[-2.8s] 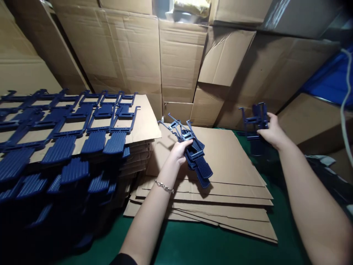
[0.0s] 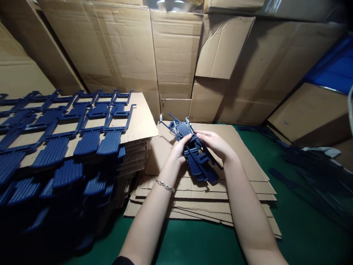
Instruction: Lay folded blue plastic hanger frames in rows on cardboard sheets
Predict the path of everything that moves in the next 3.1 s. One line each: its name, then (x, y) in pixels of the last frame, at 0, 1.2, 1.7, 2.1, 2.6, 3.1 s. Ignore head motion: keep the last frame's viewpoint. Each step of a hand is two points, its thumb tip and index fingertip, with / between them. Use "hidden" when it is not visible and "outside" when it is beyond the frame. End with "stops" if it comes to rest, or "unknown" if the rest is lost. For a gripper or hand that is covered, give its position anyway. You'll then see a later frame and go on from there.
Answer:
bunch of blue plastic hanger frames: (194, 152) (213, 157) (236, 178) (244, 184) (247, 183) (247, 185)
blue plastic hanger frame: hidden (246, 123) (223, 129) (201, 134) (173, 141) (173, 146)
left hand: (192, 135)/(194, 135) (199, 134)/(205, 137) (220, 141)/(229, 145) (204, 141)/(208, 144) (210, 141)/(217, 140) (228, 144)/(233, 147)
right hand: (195, 135)/(189, 133) (247, 128)/(249, 126) unknown

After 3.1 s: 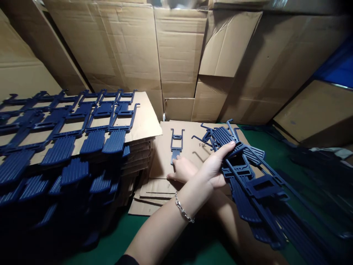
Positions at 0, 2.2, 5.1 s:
bunch of blue plastic hanger frames: (254, 185) (215, 155) (262, 187)
blue plastic hanger frame: (176, 145) (169, 136) (169, 136)
left hand: (233, 143)/(239, 146) (202, 129)/(208, 131) (265, 170)/(271, 176)
right hand: (168, 176)/(174, 167) (221, 119)/(209, 131) (188, 157)/(183, 145)

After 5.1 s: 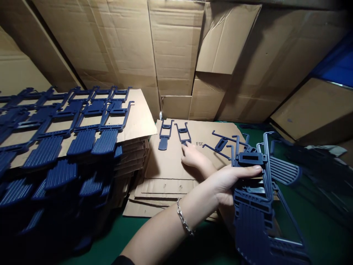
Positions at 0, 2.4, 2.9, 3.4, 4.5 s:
bunch of blue plastic hanger frames: (258, 188) (285, 205) (275, 201) stops
blue plastic hanger frame: (222, 146) hidden hidden (204, 141) (206, 143)
left hand: (261, 170)/(267, 176) (309, 199)/(316, 197) (297, 191)/(299, 186) (294, 190)/(294, 185) (293, 191)/(292, 182)

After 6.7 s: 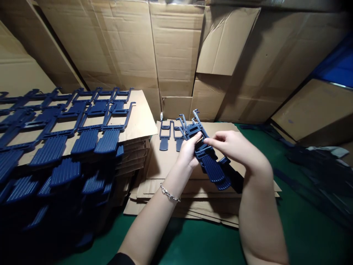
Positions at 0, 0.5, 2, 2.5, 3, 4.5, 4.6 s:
bunch of blue plastic hanger frames: (208, 153) (212, 153) (236, 181) (227, 168) (213, 155) (196, 138) (196, 138)
left hand: (203, 133)/(202, 134) (209, 134)/(208, 134) (239, 151)/(232, 145) (224, 142)/(218, 138) (208, 134)/(202, 132) (199, 128)/(198, 122) (200, 131)/(197, 124)
right hand: (206, 139)/(217, 147) (212, 132)/(212, 138) unknown

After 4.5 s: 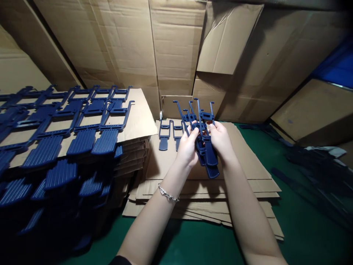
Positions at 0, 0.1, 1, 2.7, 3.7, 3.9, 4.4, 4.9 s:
bunch of blue plastic hanger frames: (197, 138) (197, 138) (185, 139) (192, 146) (193, 146) (190, 145) (193, 144) (204, 146)
blue plastic hanger frame: (208, 136) (209, 136) (225, 147) (215, 135) stops
blue plastic hanger frame: hidden hidden hidden hidden (235, 144) (233, 143) (229, 135) (231, 137)
left hand: (201, 128)/(200, 122) (201, 131)/(198, 124) (185, 126)/(181, 121) (192, 133)/(189, 129) (199, 138)/(199, 140) (193, 136)/(196, 137) (195, 134)/(198, 137) (203, 131)/(204, 139)
right hand: (210, 124)/(204, 123) (211, 124)/(206, 124) (220, 154)/(221, 153) (209, 142)/(209, 144) (234, 146)/(240, 143) (230, 151)/(234, 149) (228, 138)/(237, 131) (281, 179)/(290, 176)

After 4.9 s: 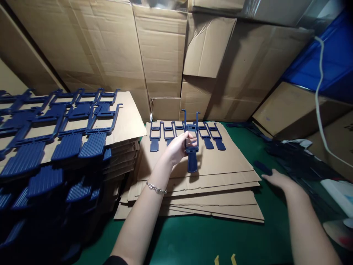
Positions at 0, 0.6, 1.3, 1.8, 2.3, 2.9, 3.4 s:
bunch of blue plastic hanger frames: (191, 144) (195, 155) (207, 155) (200, 151) (198, 150) (195, 147) (193, 145)
blue plastic hanger frame: (274, 177) (275, 147) (220, 142) hidden hidden hidden hidden
blue plastic hanger frame: hidden hidden (287, 180) (275, 177) (275, 182) (289, 160) (279, 157)
left hand: (189, 131)/(191, 138) (201, 137)/(214, 141) (211, 153)/(220, 144) (203, 148)/(210, 141) (200, 147)/(208, 139) (197, 143)/(204, 136) (195, 142)/(202, 136)
right hand: (262, 170)/(269, 167) (276, 154)/(278, 146) (234, 160)/(225, 152) (272, 166)/(276, 171) (278, 182)/(275, 181) (300, 165)/(297, 159) (287, 160)/(284, 159)

